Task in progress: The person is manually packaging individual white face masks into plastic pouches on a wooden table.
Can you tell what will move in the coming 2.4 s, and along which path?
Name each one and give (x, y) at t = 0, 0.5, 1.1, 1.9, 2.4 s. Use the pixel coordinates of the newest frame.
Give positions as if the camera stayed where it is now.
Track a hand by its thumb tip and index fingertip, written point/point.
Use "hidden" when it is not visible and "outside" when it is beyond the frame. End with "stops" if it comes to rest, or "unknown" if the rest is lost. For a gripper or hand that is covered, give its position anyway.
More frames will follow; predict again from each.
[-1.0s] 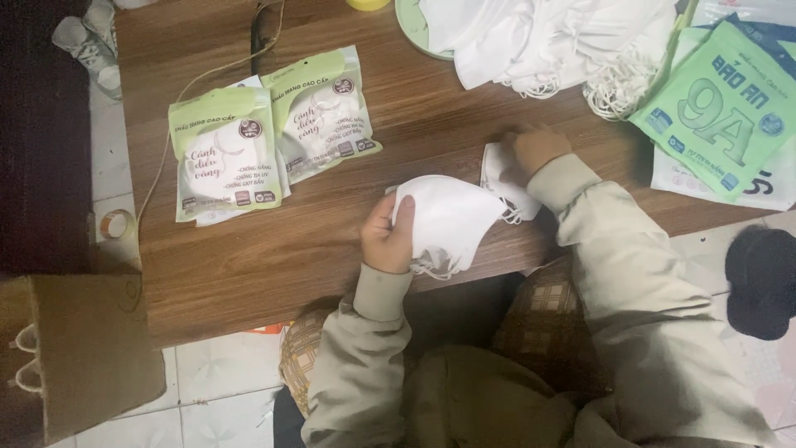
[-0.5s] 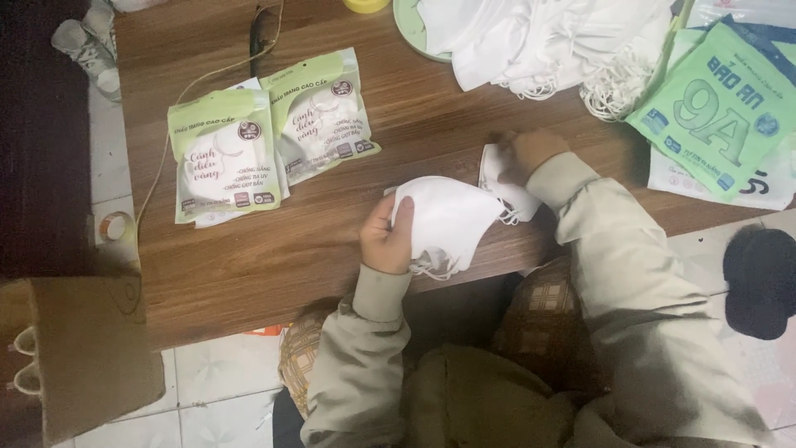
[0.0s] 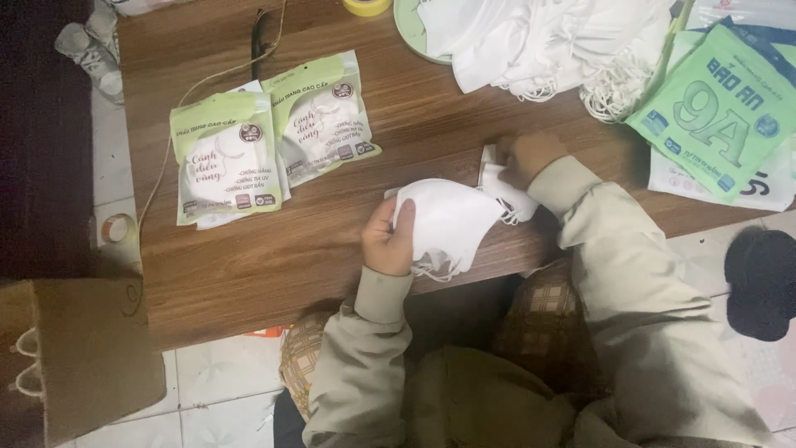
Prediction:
single white face mask: (507, 182) (508, 149) (455, 222) (450, 227) (447, 220)
left hand: (407, 202)/(411, 193) (403, 202)/(407, 194) (407, 203)/(414, 194) (427, 211)/(426, 197) (407, 206)/(408, 196)
right hand: (499, 168)/(508, 161) (508, 111)/(516, 100) (440, 196)/(437, 186) (437, 205)/(437, 185) (495, 173)/(509, 146)

